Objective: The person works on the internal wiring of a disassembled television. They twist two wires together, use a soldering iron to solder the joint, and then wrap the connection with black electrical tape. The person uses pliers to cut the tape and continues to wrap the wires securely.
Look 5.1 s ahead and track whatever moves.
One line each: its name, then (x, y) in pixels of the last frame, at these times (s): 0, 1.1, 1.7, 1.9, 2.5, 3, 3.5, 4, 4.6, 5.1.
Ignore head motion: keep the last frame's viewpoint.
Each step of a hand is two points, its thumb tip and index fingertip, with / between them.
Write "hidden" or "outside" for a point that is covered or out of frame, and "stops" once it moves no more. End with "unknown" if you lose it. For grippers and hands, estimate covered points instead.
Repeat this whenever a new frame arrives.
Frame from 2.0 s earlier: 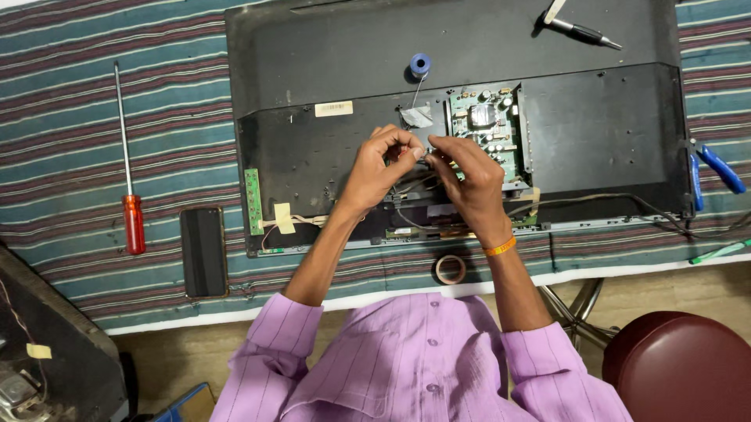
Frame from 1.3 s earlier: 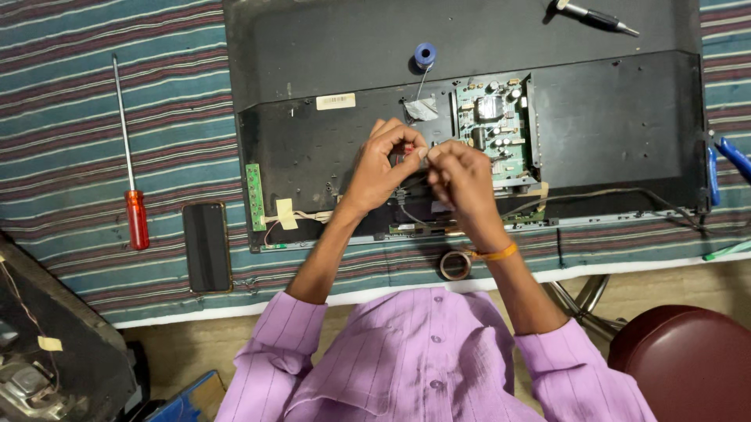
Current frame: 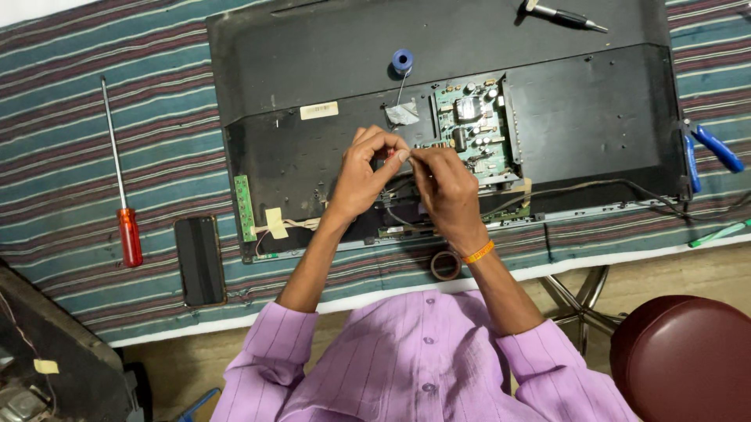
thin red and black wires: (408, 156) (409, 153) (398, 141) (391, 141) (387, 149) (389, 149) (392, 154) (383, 150) (394, 148) (403, 141)
left hand: (405, 155)/(406, 151) (406, 154)/(405, 149) (395, 148)/(391, 132) (383, 145)/(375, 129) (378, 154)/(380, 156) (371, 157)/(375, 149) (388, 164)/(388, 152) (373, 130)/(378, 136) (387, 154)/(383, 144) (387, 145)/(385, 130)
right hand: (413, 163)/(418, 152) (414, 154)/(411, 160) (402, 148)/(402, 126) (394, 144)/(394, 128) (394, 158)/(393, 146) (398, 160)/(397, 152) (396, 159)/(396, 150) (387, 154)/(391, 151) (398, 151)/(401, 147) (415, 141)/(416, 139)

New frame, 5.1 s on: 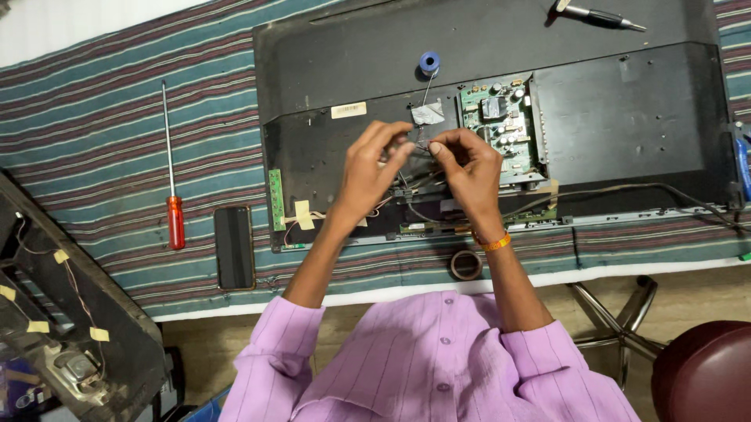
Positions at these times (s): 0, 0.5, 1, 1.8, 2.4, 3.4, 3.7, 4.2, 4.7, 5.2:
thin red and black wires: (422, 144) (411, 139) (404, 138) (412, 148) (410, 153) (408, 150) (409, 151) (413, 149) (407, 155) (409, 154)
left hand: (407, 147)/(405, 133) (384, 129)/(390, 136) (384, 131)/(392, 140) (404, 149)/(408, 150) (404, 155)/(405, 149) (405, 149)/(402, 147) (401, 149)/(399, 153) (394, 155)/(407, 134) (400, 154)/(405, 164) (400, 164)/(400, 157)
right hand: (435, 145)/(436, 143) (437, 144)/(430, 125) (418, 147)/(414, 142) (414, 156)/(417, 151) (411, 160)/(414, 153) (409, 154)/(419, 144) (411, 157)/(413, 149) (419, 154)/(419, 150) (412, 165)/(411, 157) (416, 163)/(416, 156)

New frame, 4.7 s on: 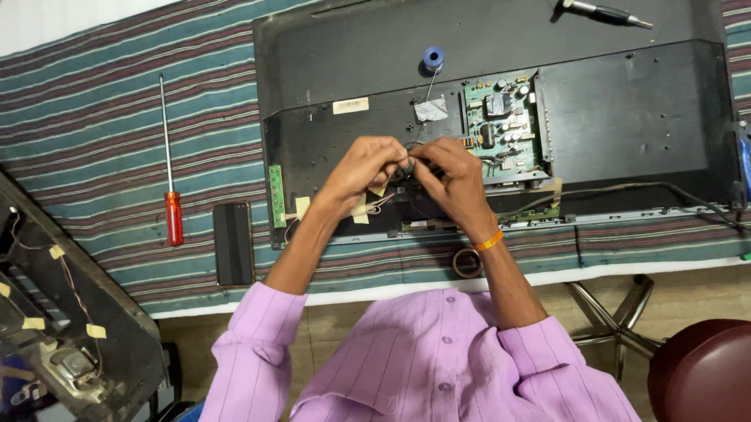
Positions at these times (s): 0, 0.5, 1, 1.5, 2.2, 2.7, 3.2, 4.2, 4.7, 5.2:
thin red and black wires: (411, 152) (413, 151) (417, 149) (418, 148) (417, 149) (423, 151) (414, 145) (400, 135) (431, 147) (434, 145)
blue solder spool: (433, 59) (433, 59) (433, 59) (433, 59) (433, 59) (433, 59) (433, 59) (433, 59) (439, 65) (517, 110)
left hand: (404, 151)/(408, 161) (403, 161)/(403, 154) (398, 161)/(412, 141) (405, 149)/(405, 148) (409, 138)/(407, 164) (412, 157)/(415, 147) (400, 128)/(405, 153) (394, 129)/(396, 126) (423, 143)/(427, 141) (431, 161)/(433, 154)
right hand: (416, 162)/(415, 154) (420, 160)/(420, 153) (422, 157)/(420, 150) (429, 156)/(429, 150) (428, 157)/(427, 150) (427, 158)/(425, 152) (424, 150)/(424, 146) (414, 147)/(406, 125) (441, 74)/(435, 49) (512, 122)/(520, 88)

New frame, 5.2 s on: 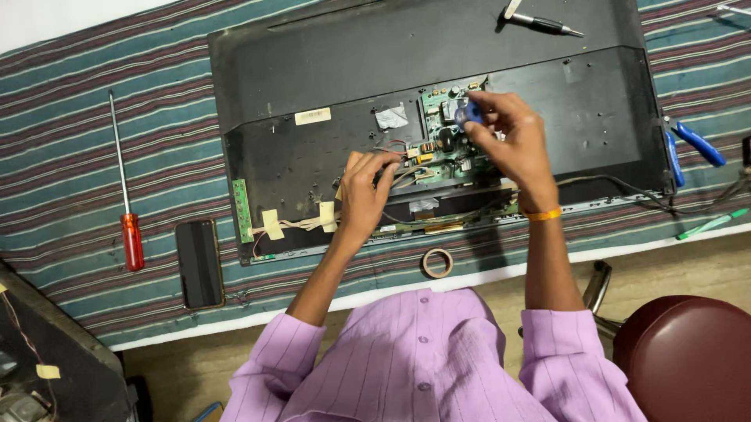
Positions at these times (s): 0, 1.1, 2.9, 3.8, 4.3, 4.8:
thin red and black wires: (395, 150) (397, 144) (410, 138) (424, 143) stops
blue solder spool: (469, 114) (459, 102) stops
left hand: (394, 165)/(396, 158) (391, 140)/(393, 134) (404, 129)/(402, 125) (416, 134)/(412, 136) stops
right hand: (467, 124)/(472, 93) outside outside (451, 189)/(462, 181) (454, 189)/(466, 183) (449, 188)/(460, 181)

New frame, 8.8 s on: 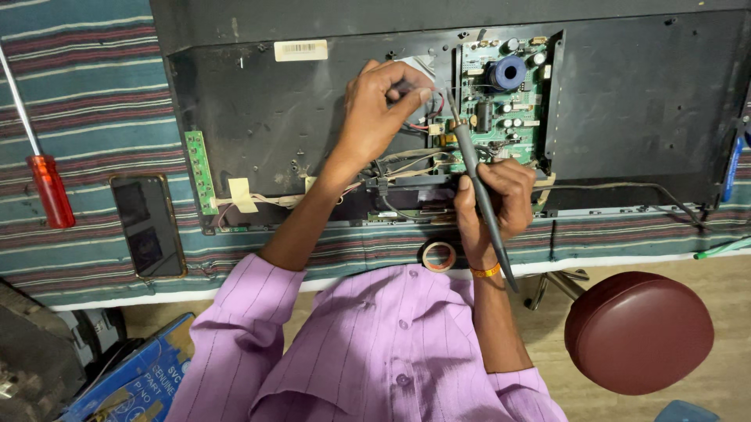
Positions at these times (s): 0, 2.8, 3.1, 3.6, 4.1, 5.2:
thin red and black wires: (438, 103) (418, 83) stops
roll of black electrical tape: (438, 254) (438, 254) (438, 254) (437, 246) (422, 227) (416, 251)
left hand: (426, 92)/(425, 89) (320, 154)/(320, 151) (349, 182)/(346, 178) (388, 225)/(387, 219) (412, 227)/(418, 221) (394, 259)/(395, 252)
right hand: (465, 178)/(480, 172) outside (459, 236)/(467, 220) (420, 260)/(434, 225) (409, 251)/(435, 202) (400, 274)/(413, 219)

